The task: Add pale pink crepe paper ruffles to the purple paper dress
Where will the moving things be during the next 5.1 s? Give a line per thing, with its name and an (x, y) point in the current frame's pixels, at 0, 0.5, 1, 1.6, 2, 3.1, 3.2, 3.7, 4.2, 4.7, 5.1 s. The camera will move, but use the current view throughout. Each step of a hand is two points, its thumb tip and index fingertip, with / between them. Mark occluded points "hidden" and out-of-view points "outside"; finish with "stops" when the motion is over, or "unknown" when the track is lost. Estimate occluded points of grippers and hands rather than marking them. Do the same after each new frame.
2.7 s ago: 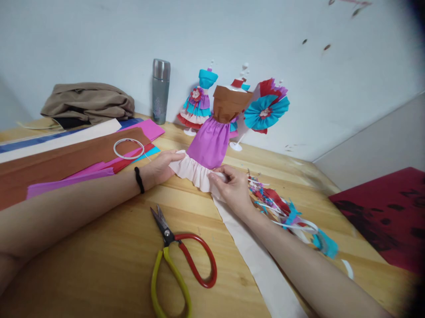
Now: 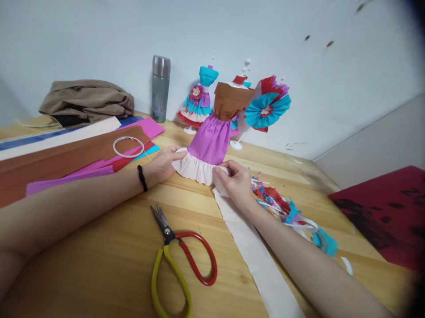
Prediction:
pale pink crepe paper strip: (204, 173) (204, 173) (204, 173) (201, 174) (197, 174) (194, 173) (194, 173) (196, 176) (199, 175) stops
left hand: (191, 153)/(187, 155) (190, 154)/(186, 154) (189, 154)/(186, 155) (188, 154)/(185, 154) (192, 154)/(189, 153) (190, 155)/(187, 158) (188, 155)/(185, 157) (184, 158)/(180, 158) (185, 157)/(179, 158) (186, 156)/(182, 156) (187, 155)/(184, 156)
right hand: (217, 169)/(216, 173) (217, 168)/(217, 172) (218, 169)/(216, 172) (213, 174)/(208, 176) (206, 180)/(201, 181) (199, 185)/(196, 186) (199, 186)/(196, 187) (203, 183)/(201, 185) (209, 176)/(209, 179) (210, 177)/(209, 179) (212, 174)/(211, 176)

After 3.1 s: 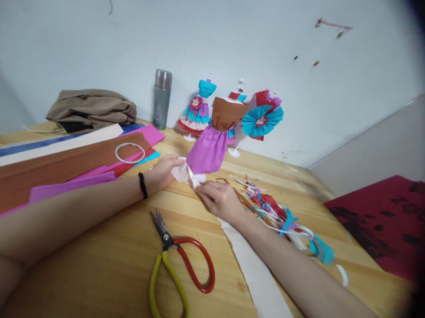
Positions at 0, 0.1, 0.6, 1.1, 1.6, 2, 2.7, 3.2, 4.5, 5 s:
pale pink crepe paper strip: (193, 179) (193, 180) (195, 182) (198, 182) (198, 180) (201, 181) stops
right hand: (198, 192)/(195, 192) (198, 192)/(195, 193) (202, 189)/(200, 191) (208, 182)/(208, 186) (208, 183)/(208, 186) (211, 181)/(209, 183) (214, 177)/(213, 178) (216, 175)/(216, 178) stops

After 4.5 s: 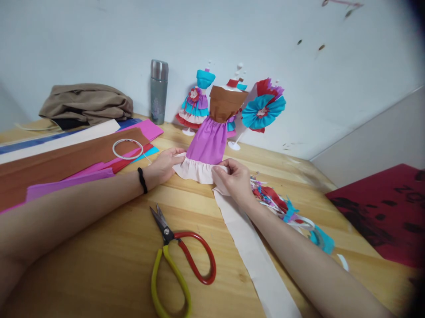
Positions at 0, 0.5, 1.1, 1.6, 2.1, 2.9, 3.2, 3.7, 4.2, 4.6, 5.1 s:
scissors with red and yellow handles: (173, 247) (173, 247) (173, 247) (173, 247) (173, 247) (173, 247) (173, 247) (173, 247) (173, 247) (173, 251) (213, 220)
right hand: (216, 167)/(217, 171) (215, 168)/(216, 172) (215, 168)/(216, 172) (216, 168)/(216, 172) (216, 168)/(217, 172) (216, 169)/(216, 172) (216, 170)/(216, 173) (216, 171)/(216, 174) (199, 209)/(192, 198) (193, 272)/(170, 244) (217, 261)/(190, 213)

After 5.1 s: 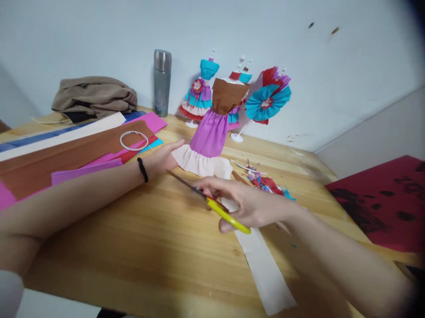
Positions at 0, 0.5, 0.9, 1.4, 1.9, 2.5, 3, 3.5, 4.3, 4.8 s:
pale pink crepe paper strip: (209, 166) (209, 166) (209, 169) (212, 174) (210, 174) (210, 175) (208, 176) stops
scissors with red and yellow handles: (212, 203) (242, 174) (232, 175) (231, 176) (228, 175) (228, 175) (226, 176) (227, 176) (225, 178) (226, 175)
left hand: (188, 141)/(196, 146) (200, 157)/(200, 150) (201, 158)/(198, 151) (202, 156)/(202, 152) (205, 158)/(205, 153) (203, 157)/(202, 153) stops
right hand: (214, 234)/(192, 196) (230, 183)/(230, 167) (220, 183)/(221, 169) (223, 181)/(219, 166) (223, 180)/(217, 165) (222, 179)/(216, 164) (222, 177)/(215, 169) (218, 177)/(216, 171) (215, 183)/(216, 174) (220, 177)/(221, 171)

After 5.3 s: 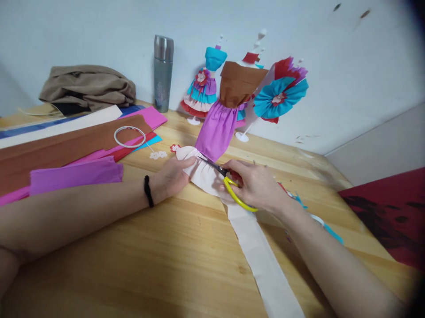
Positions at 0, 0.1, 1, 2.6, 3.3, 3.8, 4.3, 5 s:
pale pink crepe paper strip: (209, 179) (209, 179) (209, 181) (210, 177) (210, 175) (209, 175) (210, 172) (209, 170)
scissors with red and yellow handles: (230, 178) (230, 178) (230, 179) (188, 244) stops
left hand: (203, 157)/(205, 151) (203, 158)/(205, 151) (204, 157)/(202, 153) (191, 146)/(204, 148) (197, 155)/(200, 151) unknown
right hand: (223, 180)/(222, 176) (223, 180)/(222, 176) (222, 180)/(223, 179) (211, 205)/(210, 211) (214, 169)/(217, 175) (215, 169)/(217, 174) (222, 164)/(219, 165) (222, 160)/(221, 164)

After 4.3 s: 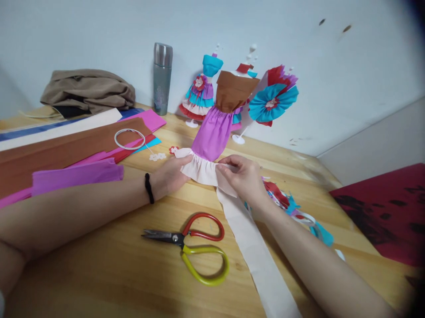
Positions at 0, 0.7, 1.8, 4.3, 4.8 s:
left hand: (199, 155)/(201, 152) (199, 153)/(211, 144) (201, 155)/(212, 144) unknown
right hand: (220, 166)/(217, 167) (219, 162)/(219, 166) (216, 158)/(217, 163) (223, 153)/(221, 158) (217, 161)/(216, 163)

